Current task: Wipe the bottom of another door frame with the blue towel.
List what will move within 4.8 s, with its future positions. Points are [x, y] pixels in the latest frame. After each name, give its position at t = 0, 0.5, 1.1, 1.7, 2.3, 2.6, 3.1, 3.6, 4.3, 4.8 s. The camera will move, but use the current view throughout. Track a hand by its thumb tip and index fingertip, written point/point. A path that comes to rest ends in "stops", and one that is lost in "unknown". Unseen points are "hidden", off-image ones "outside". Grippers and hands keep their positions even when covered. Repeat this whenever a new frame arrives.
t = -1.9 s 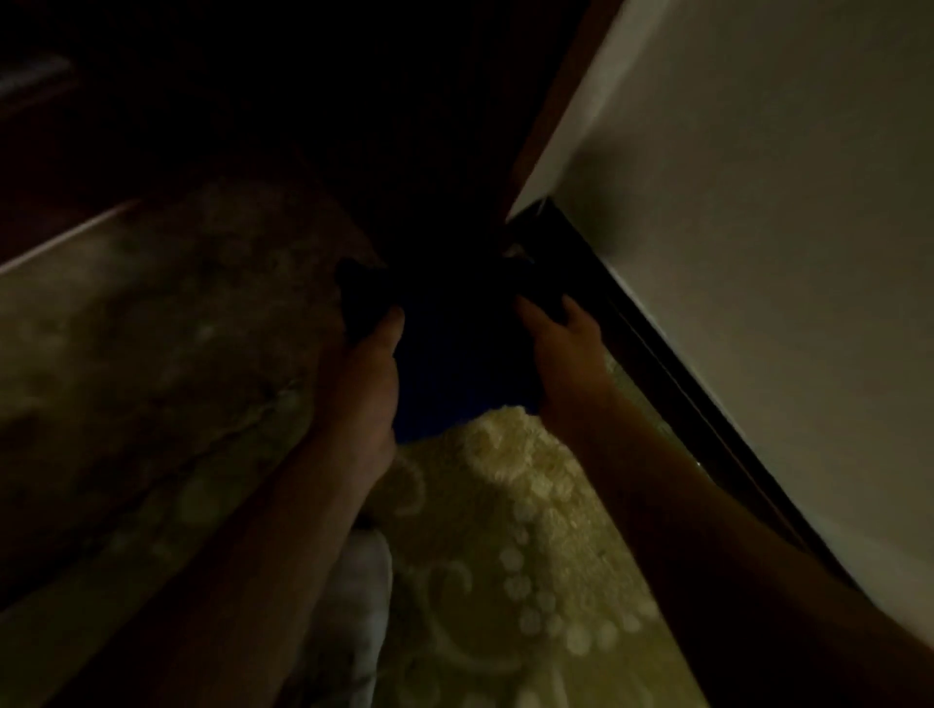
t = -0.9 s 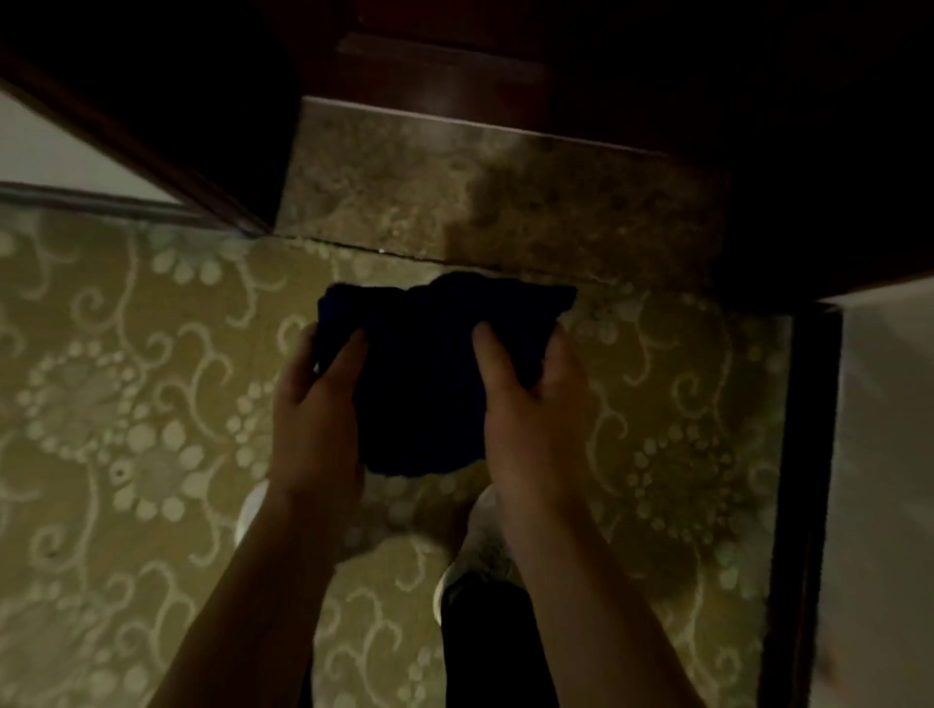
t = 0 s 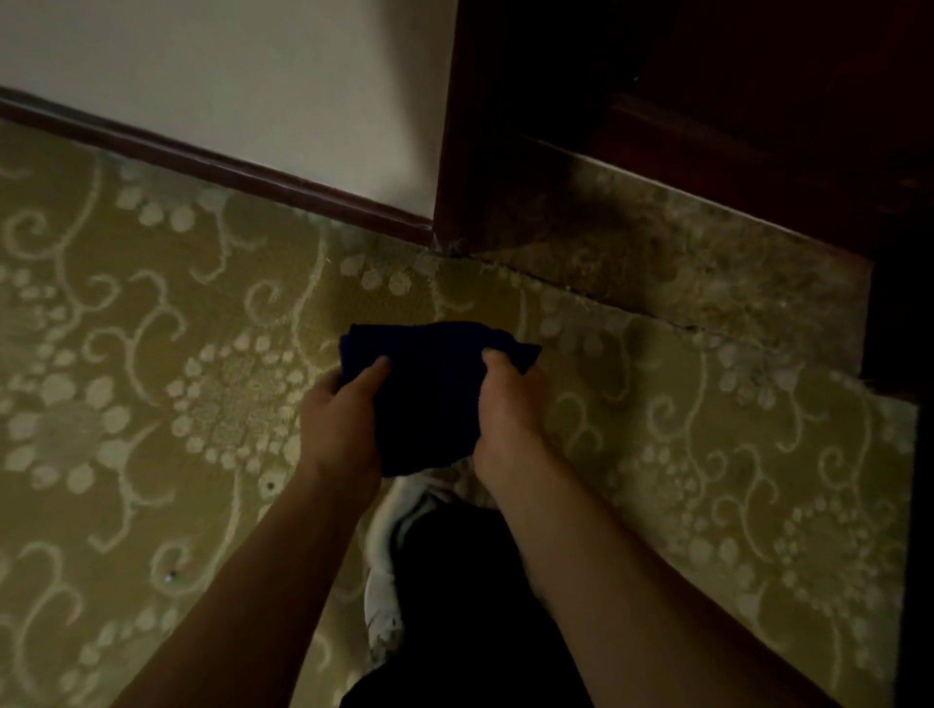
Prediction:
blue towel: [432, 394] [430, 303] [437, 294] [434, 284] [424, 274] [425, 279] stops
left hand: [389, 359]/[394, 355] [379, 270]/[374, 258] [402, 265]/[404, 258] [420, 253]/[421, 248] [408, 240]/[406, 242] [405, 261]/[412, 259] [417, 256]/[415, 256] [417, 251]/[422, 257] [420, 252]/[421, 248] [416, 269]/[418, 265]
right hand: [484, 351]/[500, 356] [474, 262]/[497, 286] [470, 280]/[472, 284] [458, 256]/[461, 256] [450, 251]/[452, 248] [449, 257]/[447, 251] [451, 264]/[453, 249] [459, 255]/[462, 248] [464, 256]/[461, 251] [457, 265]/[455, 258]

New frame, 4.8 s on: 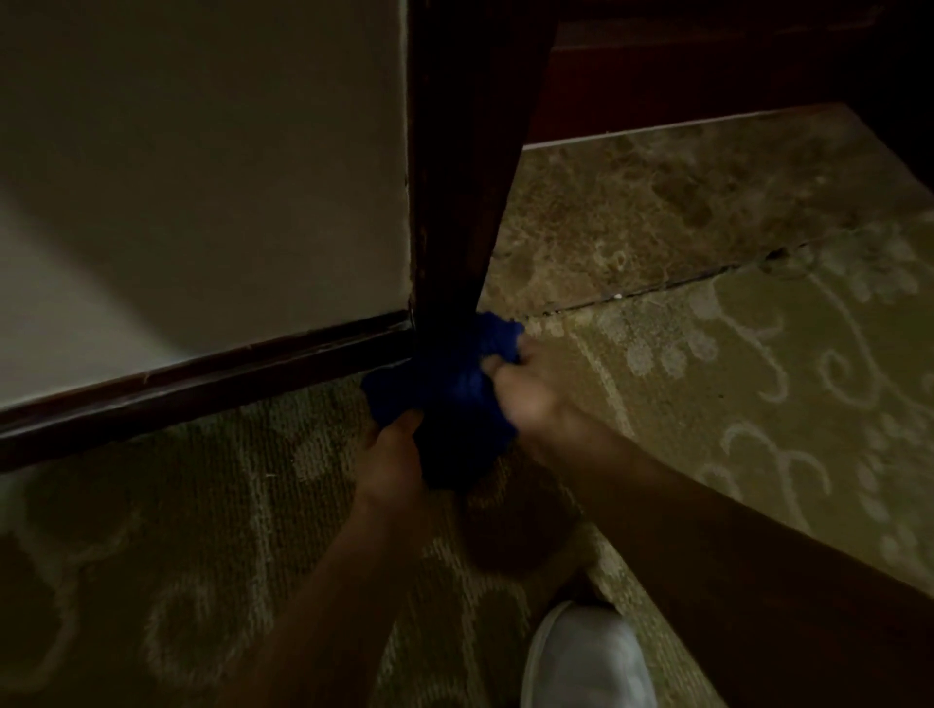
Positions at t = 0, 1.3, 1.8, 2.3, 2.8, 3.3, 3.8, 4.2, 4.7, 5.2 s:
blue towel: [450, 397] [361, 421] [376, 412] [326, 424] [347, 469] [345, 409] [320, 418] [304, 432] [327, 428] [266, 424]
left hand: [422, 398]/[413, 392] [303, 422]/[314, 406] [327, 385]/[334, 392] [270, 433]/[291, 426] [271, 428]/[295, 432] [303, 414]/[325, 408] [281, 423]/[289, 413] [278, 432]/[288, 408] [287, 432]/[291, 409] [278, 449]/[289, 422]
right hand: [480, 353]/[472, 345] [406, 388]/[411, 375] [410, 368]/[409, 357] [360, 385]/[363, 375] [384, 434]/[391, 418] [396, 334]/[396, 360] [369, 339]/[385, 346] [318, 366]/[336, 365] [376, 351]/[399, 351] [243, 402]/[242, 392]

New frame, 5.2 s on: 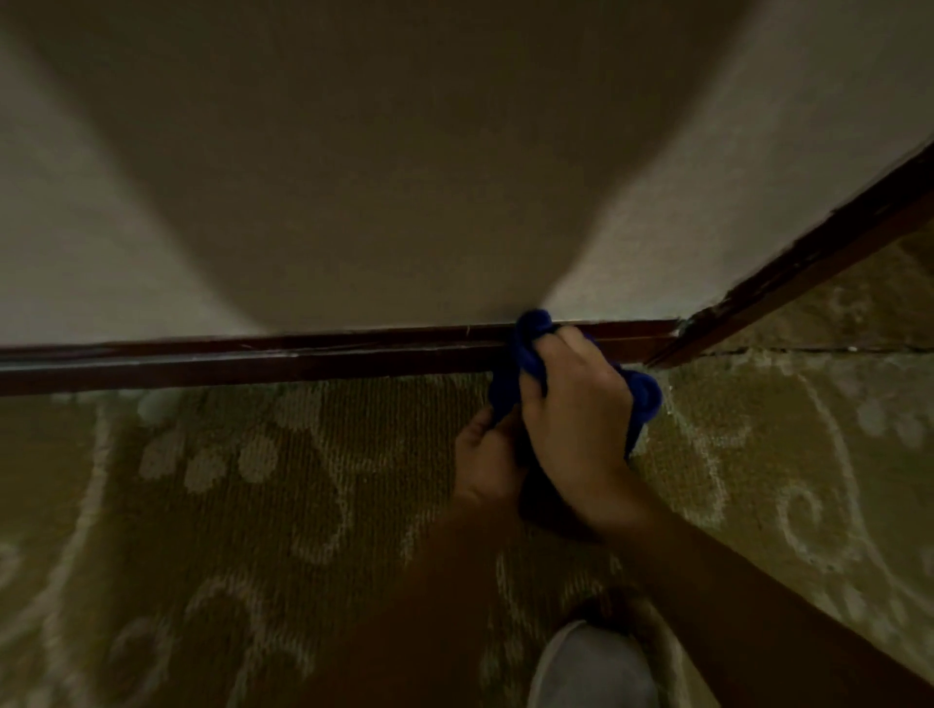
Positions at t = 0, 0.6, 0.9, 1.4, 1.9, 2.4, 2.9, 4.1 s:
blue towel: [528, 394] [491, 418] [449, 398] [451, 408] [438, 405] [399, 439] [496, 405] [618, 402]
left hand: [523, 418]/[528, 396] [428, 397]/[425, 386] [416, 428]/[430, 419] [426, 420]/[435, 409] [423, 423]/[430, 414] [305, 399]/[329, 380] [411, 350]/[384, 350] [553, 364]/[520, 373]
right hand: [530, 371]/[533, 362] [553, 342]/[560, 346] [392, 373]/[395, 372] [418, 369]/[419, 366] [403, 370]/[401, 347] [447, 388]/[444, 383] [536, 379]/[548, 364] [666, 332]/[676, 356]

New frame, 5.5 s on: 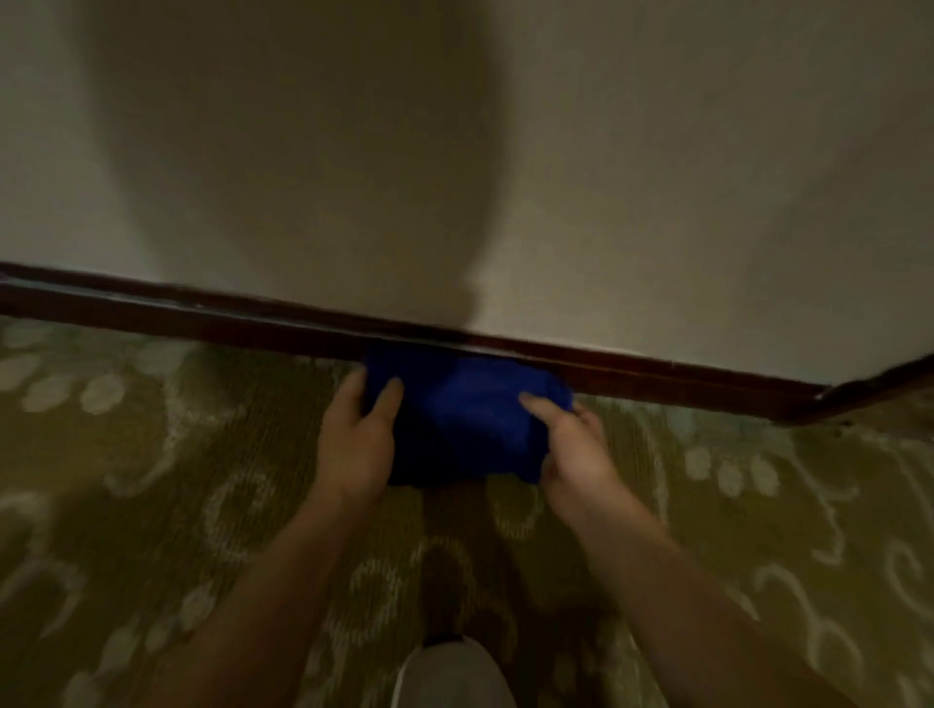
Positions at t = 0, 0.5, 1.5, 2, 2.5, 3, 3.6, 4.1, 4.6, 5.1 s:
blue towel: [461, 413] [425, 396] [524, 425] [587, 413] [468, 399] [426, 399] [405, 398] [404, 414] [234, 435] [213, 400]
left hand: [390, 378]/[381, 359] [357, 355]/[359, 354] [462, 357]/[459, 362] [519, 382]/[500, 388] [410, 359]/[406, 358] [358, 363]/[344, 362] [359, 363]/[386, 369] [339, 371]/[379, 374] [151, 349]/[163, 332] [143, 338]/[176, 351]
right hand: [514, 401]/[523, 394] [474, 371]/[481, 369] [583, 423]/[581, 417] [649, 377]/[649, 374] [526, 361]/[539, 358] [480, 364]/[487, 359] [462, 379]/[490, 386] [443, 405]/[440, 391] [293, 419]/[314, 419] [247, 385]/[276, 379]

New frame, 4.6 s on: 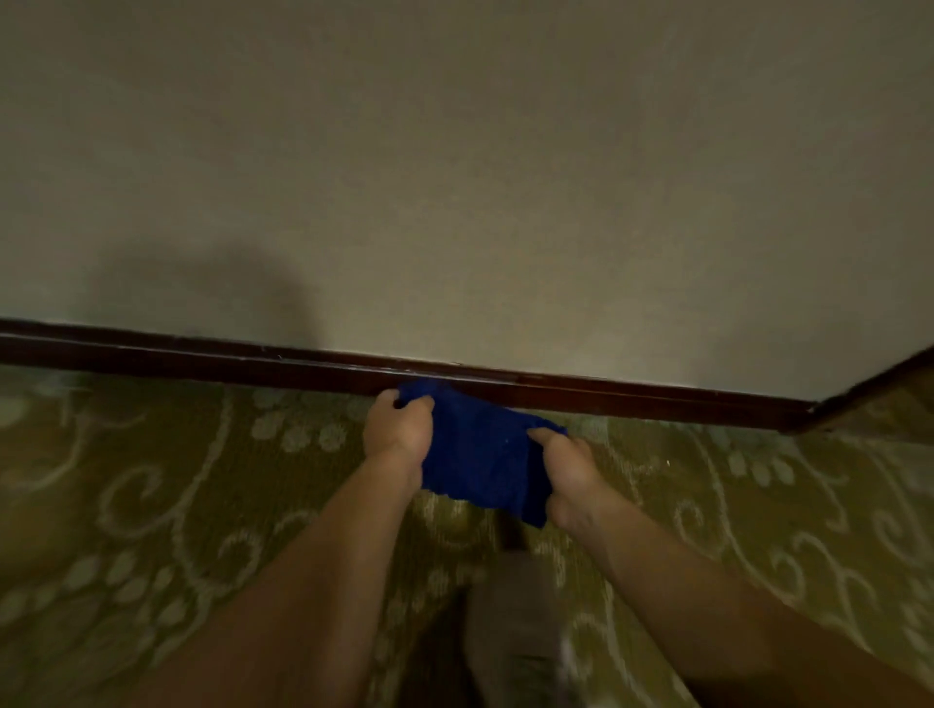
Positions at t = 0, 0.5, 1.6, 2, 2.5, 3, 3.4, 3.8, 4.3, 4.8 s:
blue towel: [482, 450] [408, 437] [412, 415] [470, 416] [408, 413] [480, 419] [475, 416] [473, 407] [545, 417] [471, 410]
left hand: [424, 398]/[409, 388] [353, 395]/[359, 405] [367, 406]/[378, 405] [426, 406]/[428, 408] [348, 360]/[351, 367] [429, 376]/[426, 378] [420, 375]/[413, 372] [421, 375]/[419, 374] [496, 401]/[494, 403] [418, 389]/[420, 385]
right hand: [528, 435]/[537, 434] [447, 422]/[455, 418] [464, 371]/[466, 376] [525, 376]/[526, 377] [459, 393]/[469, 394] [530, 408]/[521, 422] [518, 405]/[522, 412] [516, 405]/[516, 396] [592, 386]/[591, 381] [522, 381]/[520, 376]

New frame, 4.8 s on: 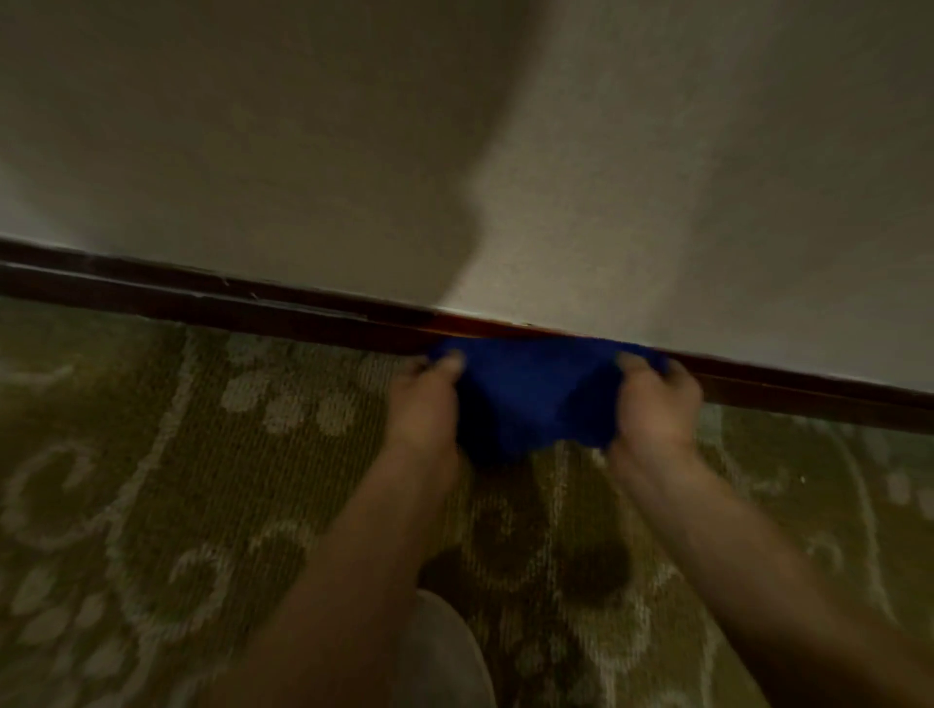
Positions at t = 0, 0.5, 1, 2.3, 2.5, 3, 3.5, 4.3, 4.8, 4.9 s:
blue towel: [537, 394] [368, 380] [132, 463] [181, 353] [266, 371] [216, 359] [223, 361] [249, 369] [274, 367] [350, 377]
left hand: [462, 357]/[463, 348] [275, 360]/[242, 346] outside [82, 292]/[95, 285] [187, 327]/[202, 319] [160, 335]/[158, 320] [192, 347]/[203, 336] [172, 282]/[163, 288] [170, 272]/[162, 280] [267, 291]/[247, 298]
right hand: [620, 357]/[618, 349] [434, 331]/[430, 326] [261, 386]/[256, 388] [239, 328]/[247, 319] [348, 348]/[361, 345] [278, 306]/[265, 320] [250, 297]/[252, 312] [282, 372]/[298, 357] [309, 370]/[332, 353] [402, 365]/[417, 353]

